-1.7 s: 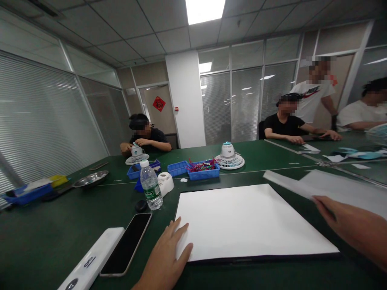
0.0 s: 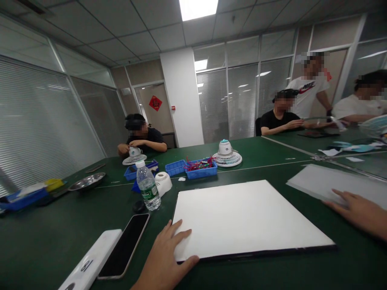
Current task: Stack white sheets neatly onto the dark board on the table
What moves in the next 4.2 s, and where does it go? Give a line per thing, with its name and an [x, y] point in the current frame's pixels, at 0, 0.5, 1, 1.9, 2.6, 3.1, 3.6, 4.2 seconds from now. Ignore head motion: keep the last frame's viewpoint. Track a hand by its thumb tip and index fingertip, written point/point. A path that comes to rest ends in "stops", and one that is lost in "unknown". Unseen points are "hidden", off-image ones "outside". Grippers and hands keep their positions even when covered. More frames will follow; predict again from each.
translucent white sheet: [342, 189] [302, 204] [271, 220] [234, 219] [235, 221] hidden hidden hidden
translucent white sheet: hidden [337, 194] [337, 194] [337, 194] [342, 196] [278, 218] [258, 219] [236, 220]
left hand: [193, 259]/[189, 233] [193, 261]/[188, 234] [194, 259]/[189, 232] [196, 259]/[193, 232] [193, 263]/[190, 236] [192, 264]/[190, 235] [192, 260]/[190, 234] [188, 266]/[185, 226]
right hand: [324, 198]/[328, 192] [301, 212]/[294, 205] [290, 218]/[284, 210] [287, 244]/[267, 223] [323, 198]/[324, 196] [275, 243]/[263, 220] unknown

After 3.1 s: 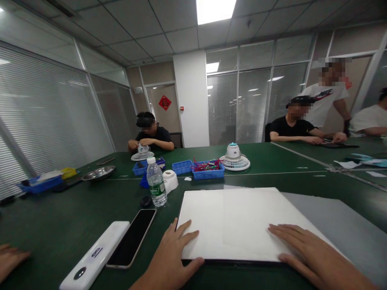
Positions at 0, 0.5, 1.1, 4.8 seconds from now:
translucent white sheet: [296, 226] [274, 225] [251, 224] hidden
left hand: [201, 263]/[198, 234] [201, 259]/[199, 233] [196, 264]/[193, 224] [200, 271]/[201, 230]

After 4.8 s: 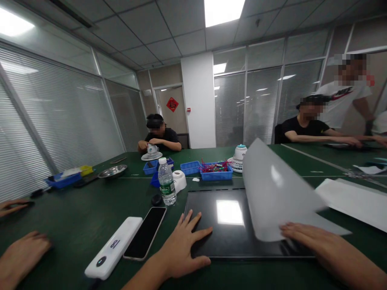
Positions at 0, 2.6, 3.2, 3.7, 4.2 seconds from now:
translucent white sheet: [281, 197] [206, 224] hidden hidden hidden
left hand: [213, 267]/[212, 229] [202, 263]/[197, 220] [203, 252]/[202, 220] [202, 259]/[202, 227] [202, 261]/[201, 229]

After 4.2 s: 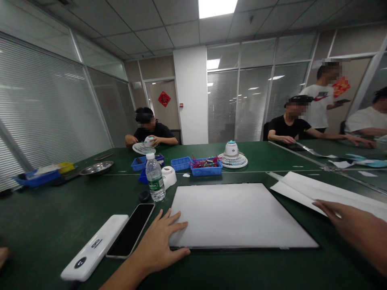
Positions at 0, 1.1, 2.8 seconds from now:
opaque white sheet: [342, 204] [342, 204] [239, 219]
translucent white sheet: hidden [230, 214] [178, 212]
left hand: [187, 256]/[188, 224] [188, 253]/[187, 214] [184, 279]/[188, 218]

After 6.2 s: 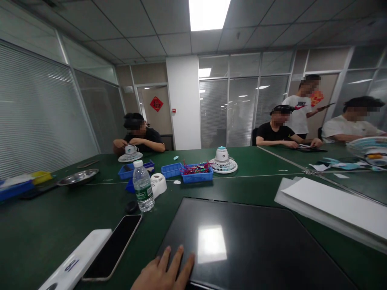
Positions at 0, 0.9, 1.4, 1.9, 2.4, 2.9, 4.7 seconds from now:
opaque white sheet: [342, 205] [226, 232] [221, 231] stops
translucent white sheet: hidden hidden hidden [254, 230] [231, 236] [222, 233] [225, 231]
translucent white sheet: hidden hidden hidden [328, 209] [328, 209] [328, 209] [250, 229]
dark glossy board: [245, 242] [222, 233] stops
left hand: [175, 277]/[194, 258] [177, 282]/[183, 246] [172, 277]/[179, 244] [169, 277]/[174, 222] [167, 282]/[175, 248] [170, 280]/[175, 245] [167, 284]/[174, 229]

